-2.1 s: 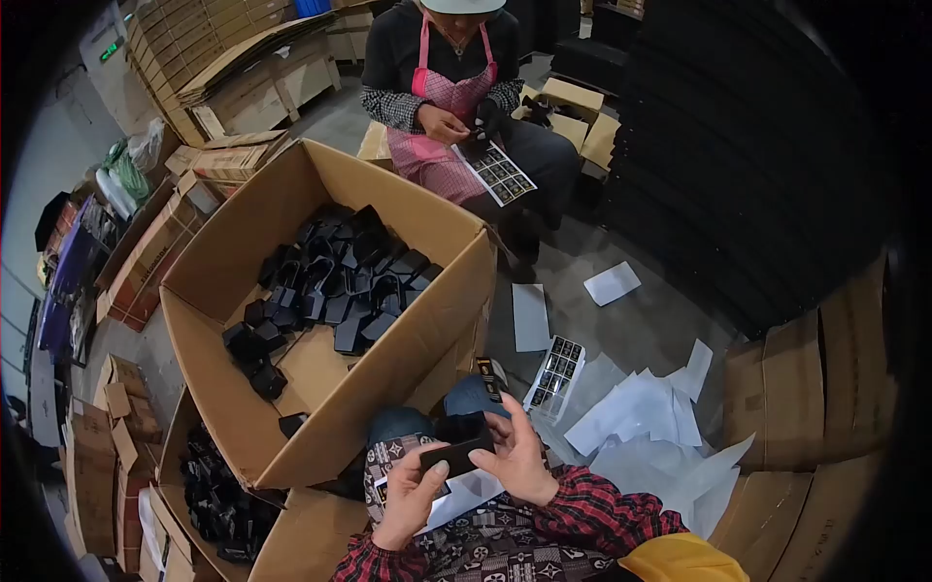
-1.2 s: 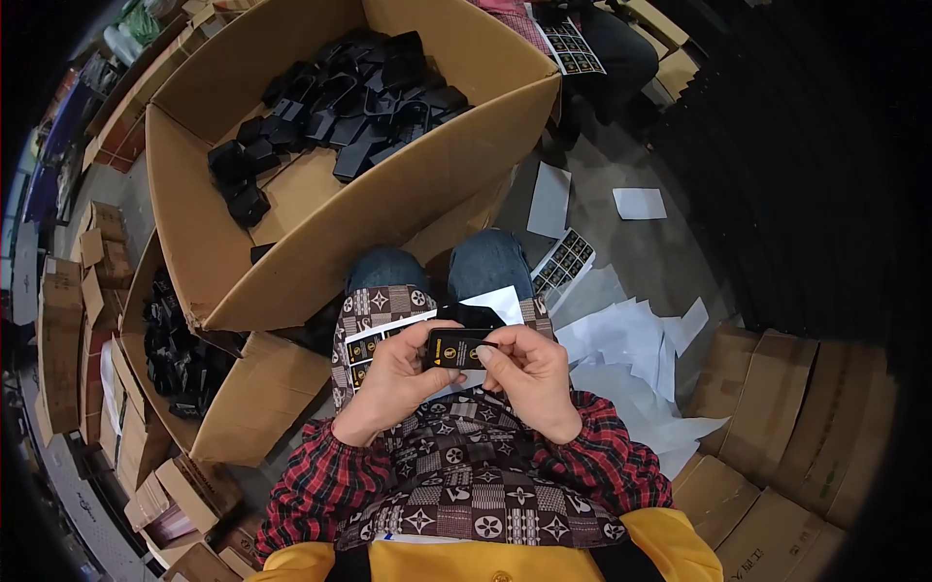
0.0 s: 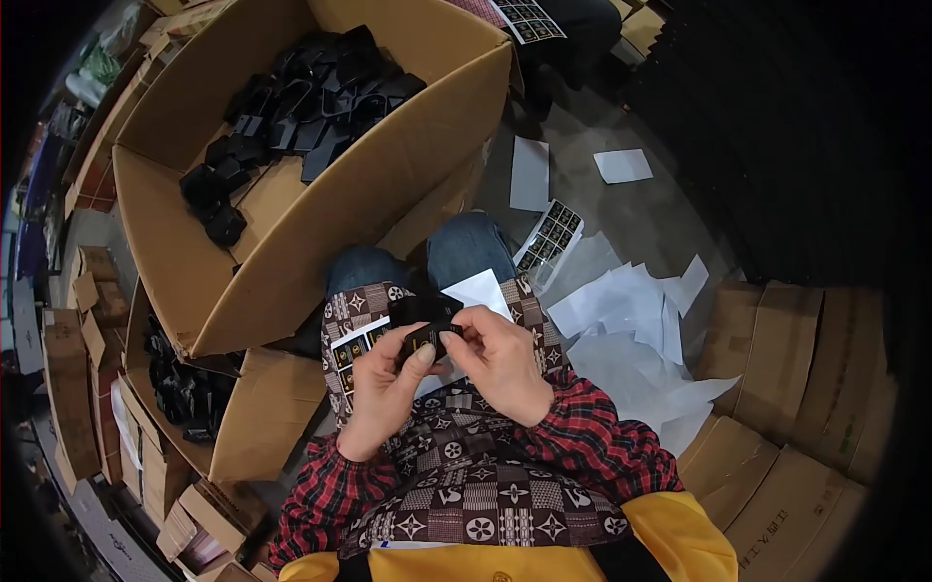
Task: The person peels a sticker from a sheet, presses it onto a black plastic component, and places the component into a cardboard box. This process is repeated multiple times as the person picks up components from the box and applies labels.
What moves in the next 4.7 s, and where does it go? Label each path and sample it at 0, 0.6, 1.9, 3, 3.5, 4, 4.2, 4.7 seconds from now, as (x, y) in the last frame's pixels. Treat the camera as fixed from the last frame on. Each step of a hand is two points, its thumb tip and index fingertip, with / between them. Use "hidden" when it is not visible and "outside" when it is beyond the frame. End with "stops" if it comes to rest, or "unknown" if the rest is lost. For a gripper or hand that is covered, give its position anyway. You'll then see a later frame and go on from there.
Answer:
white sheet of black stickers: (459, 298) (459, 298) (425, 348) stops
black plastic component: (428, 329) (176, 416) hidden hidden hidden hidden hidden hidden
black and yellow sticker: (431, 342) (171, 426) hidden hidden hidden hidden hidden hidden
black plastic component: hidden hidden hidden hidden hidden (398, 214) (462, 273) (405, 306)
black and yellow sticker: hidden (396, 361) (408, 357) (409, 352) (411, 250) (467, 141) (511, 181) (473, 233)
left hand: (435, 357)/(435, 327) (159, 432)/(157, 416) (407, 371)/(409, 359) (383, 399)/(385, 361) (331, 172)/(304, 157) (400, 267)/(365, 196) (389, 305)/(373, 239) (387, 325)/(388, 290)
right hand: (451, 336)/(462, 327) (481, 399)/(467, 392) (429, 373)/(421, 372) (434, 356)/(426, 352) (436, 288)/(422, 249) (404, 272)/(474, 174) (475, 306)/(530, 198) (479, 295)/(489, 246)

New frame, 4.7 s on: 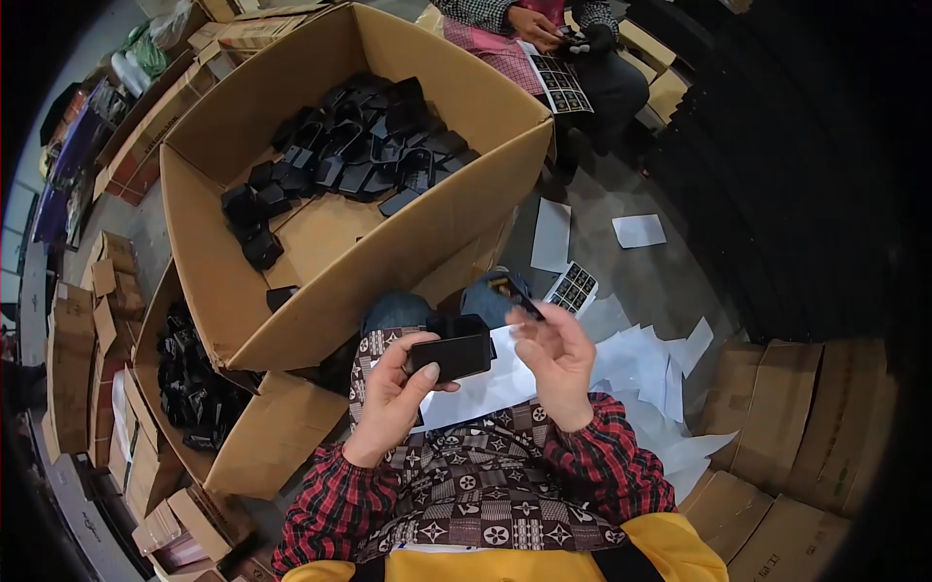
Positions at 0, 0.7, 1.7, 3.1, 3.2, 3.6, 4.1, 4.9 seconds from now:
black and yellow sticker: (515, 295) (460, 373) (457, 375) hidden hidden hidden hidden hidden
black plastic component with warning label: hidden hidden hidden (555, 155) (555, 154) (559, 174) (509, 347) (472, 372)
left hand: (435, 365)/(437, 335) (458, 394)/(455, 355) (461, 395)/(455, 356) (133, 386)/(135, 376) (148, 372)/(141, 362) (377, 324)/(381, 297) (477, 341)/(484, 311) (450, 367)/(455, 340)
right hand: (516, 347)/(527, 307) (477, 376)/(478, 372) (475, 374)/(476, 371) (583, 181)/(576, 169) (535, 177)/(542, 168) (555, 206)/(551, 194) (532, 378)/(519, 340) (497, 395)/(487, 364)

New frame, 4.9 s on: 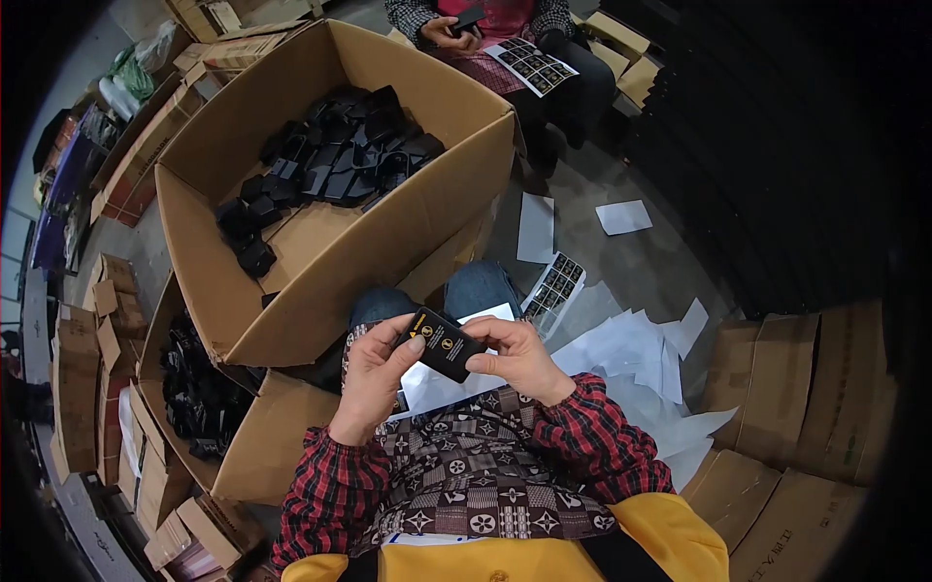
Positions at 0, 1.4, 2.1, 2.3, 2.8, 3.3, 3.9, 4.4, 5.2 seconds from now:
black plastic component with warning label: (441, 345) (438, 352) (437, 359) (436, 359) (436, 363) (425, 377) (424, 378) (420, 383) (476, 205)
left hand: (420, 342)/(425, 318) (430, 372)/(427, 327) (429, 376)/(425, 325) (428, 374)/(425, 326) (428, 379)/(423, 332) (416, 389)/(412, 343) (413, 390)/(411, 344) (411, 400)/(412, 353) (470, 221)/(454, 187)
right hand: (467, 367)/(457, 339) (463, 381)/(455, 352) (463, 387)/(454, 356) (463, 389)/(454, 358) (464, 393)/(453, 363) (456, 406)/(441, 372) (451, 409)/(438, 378) (448, 411)/(434, 380) (509, 194)/(503, 178)

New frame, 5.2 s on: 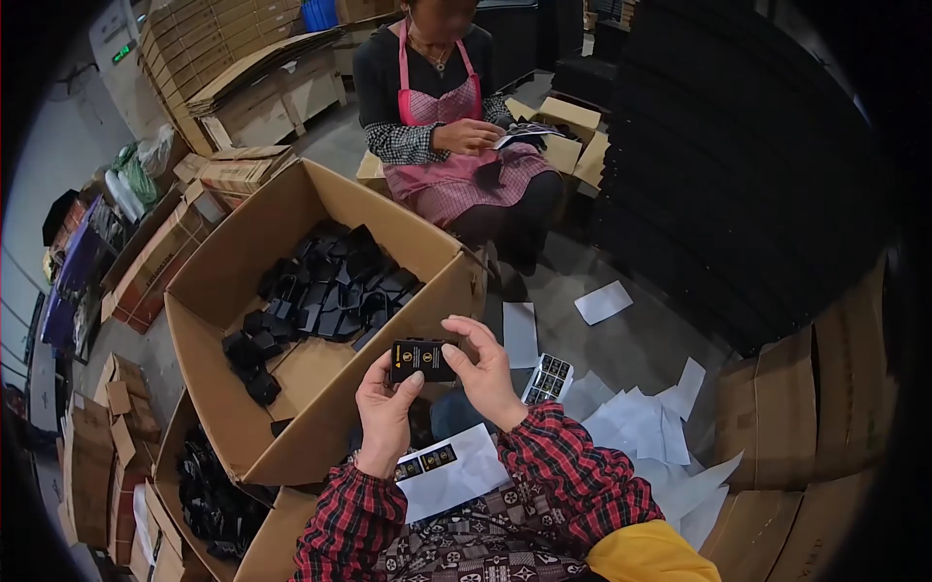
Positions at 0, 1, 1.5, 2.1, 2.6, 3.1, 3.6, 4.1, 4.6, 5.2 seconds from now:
black plastic component with warning label: (424, 361) (440, 285) (441, 289) (432, 276) (398, 267) (275, 310) hidden hidden hidden hidden
black and yellow sticker: (438, 457) (438, 457) (438, 457) (438, 457) (438, 457) (438, 457) (438, 457) (442, 457) (423, 450) (400, 441)
left hand: (420, 375)/(406, 347) (440, 303)/(425, 281) (441, 313)/(426, 282) (431, 298)/(414, 278) (399, 292)/(380, 271) (269, 326)/(258, 312) (197, 464)/(187, 454) (439, 458)/(436, 440) (436, 461)/(435, 444) (385, 440)/(389, 433)
right hand: (450, 347)/(445, 332) (435, 303)/(432, 275) unknown

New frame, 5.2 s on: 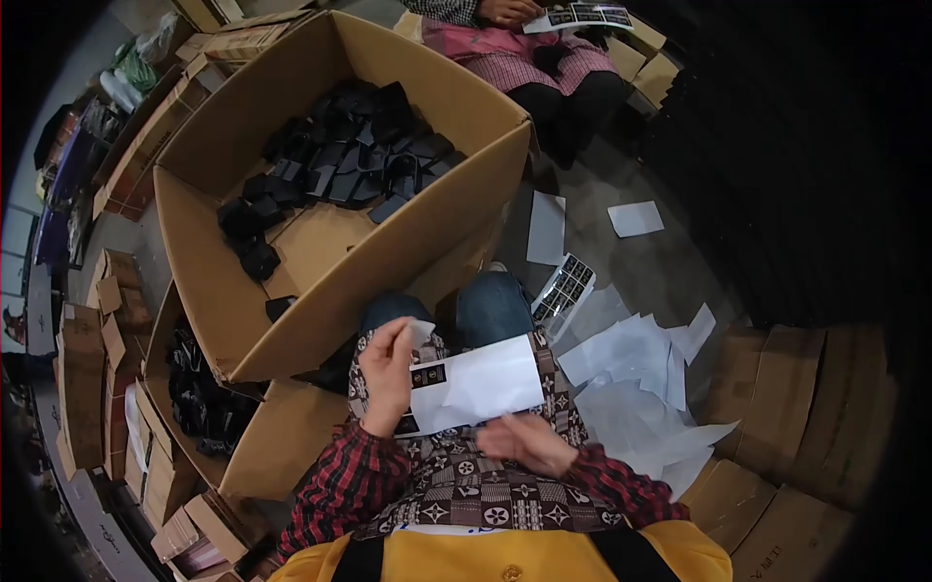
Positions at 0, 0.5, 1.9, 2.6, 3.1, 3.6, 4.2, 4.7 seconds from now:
black and yellow sticker: (418, 332) (492, 262) (495, 309) (471, 327) (469, 328) (464, 326) (456, 325) (451, 324)
left hand: (409, 333)/(413, 324) (390, 164)/(392, 138) (453, 315)/(454, 289) (468, 343)/(467, 302) (469, 342)/(469, 304) (468, 340)/(465, 304) (461, 341)/(458, 304) (457, 339)/(459, 302)
right hand: (502, 418)/(488, 421) (514, 251)/(512, 238) (522, 314)/(523, 294) (492, 322)/(492, 315) (489, 322)/(492, 314) (485, 321)/(488, 313) (479, 316)/(484, 312) (478, 316)/(481, 310)

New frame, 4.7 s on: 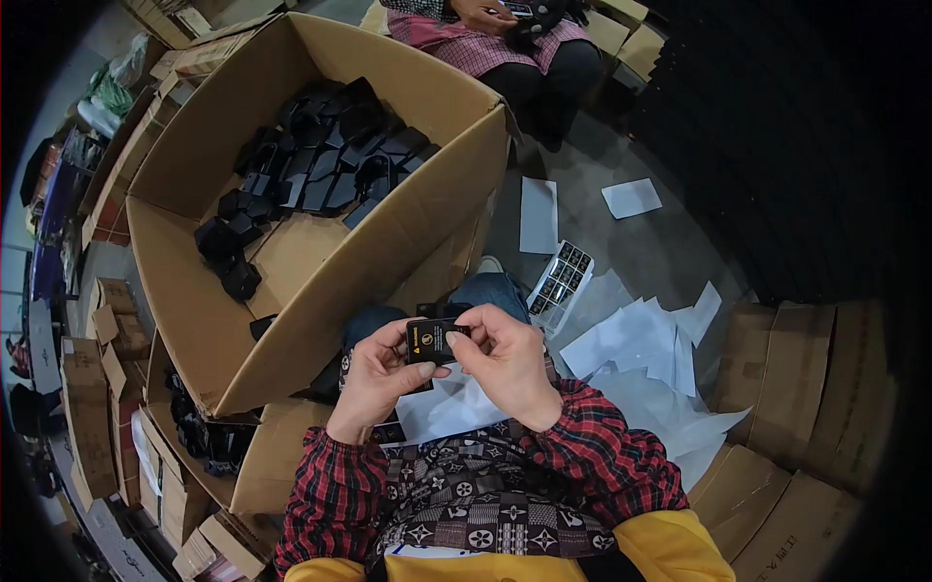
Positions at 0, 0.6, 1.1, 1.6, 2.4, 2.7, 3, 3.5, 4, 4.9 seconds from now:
white sheet of black stickers: (444, 407) (444, 407) (444, 407) (444, 407) (452, 366) (449, 376) (456, 387) (446, 401) stops
black plastic component: (437, 335) (429, 333) (433, 340) (418, 380) hidden hidden hidden hidden hidden hidden
black and yellow sticker: (433, 340) (426, 351) (425, 346) (420, 394) hidden hidden hidden hidden hidden hidden
black plastic component: hidden hidden hidden hidden hidden hidden hidden hidden (345, 130) (427, 383)
black and yellow sticker: hidden hidden hidden hidden (419, 364) (412, 379) (383, 374) (423, 338) (516, 181) (433, 397)
left hand: (434, 366)/(433, 323) (420, 360)/(420, 337) (398, 348)/(412, 331) (384, 399)/(395, 377) (427, 403)/(423, 373) (416, 391)/(413, 373) (375, 376)/(382, 371) (340, 329)/(341, 283) (333, 149)/(344, 150) (429, 415)/(431, 378)
right hand: (455, 338)/(459, 330) (450, 337)/(473, 309) (440, 343)/(470, 300) (465, 340)/(450, 325) (447, 393)/(436, 374) (443, 393)/(431, 386) (461, 401)/(443, 391) (447, 346)/(438, 333) (483, 269)/(521, 180) (449, 404)/(448, 392)

